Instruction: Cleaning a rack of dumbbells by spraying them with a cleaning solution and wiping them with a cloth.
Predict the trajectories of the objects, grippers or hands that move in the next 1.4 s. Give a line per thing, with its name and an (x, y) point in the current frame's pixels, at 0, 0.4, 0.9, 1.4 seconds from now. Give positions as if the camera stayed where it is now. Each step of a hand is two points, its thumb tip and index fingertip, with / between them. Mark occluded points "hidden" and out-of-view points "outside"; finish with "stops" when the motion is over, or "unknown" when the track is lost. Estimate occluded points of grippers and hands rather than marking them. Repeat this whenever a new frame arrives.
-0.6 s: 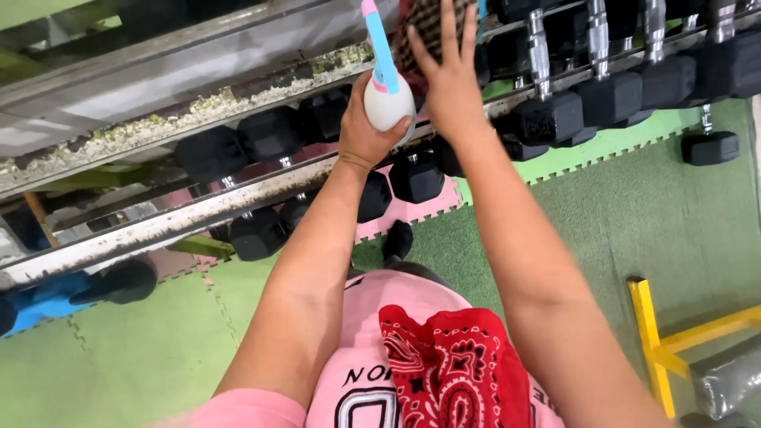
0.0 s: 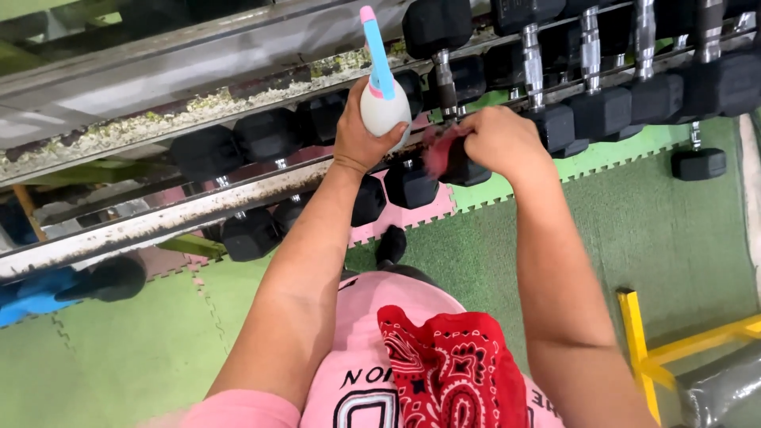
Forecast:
white spray bottle with blue and pink nozzle: (383, 97) (376, 87) (407, 146) (409, 169)
checkered cloth with pink and teal patches: (445, 149) (463, 134) (459, 122) (450, 147)
left hand: (406, 126)/(367, 78) (401, 111)/(357, 65) (416, 169)/(399, 123) (419, 194)/(411, 158)
right hand: (474, 137)/(456, 130) (470, 174)/(454, 139) (455, 166)/(445, 136) (470, 159)/(456, 143)

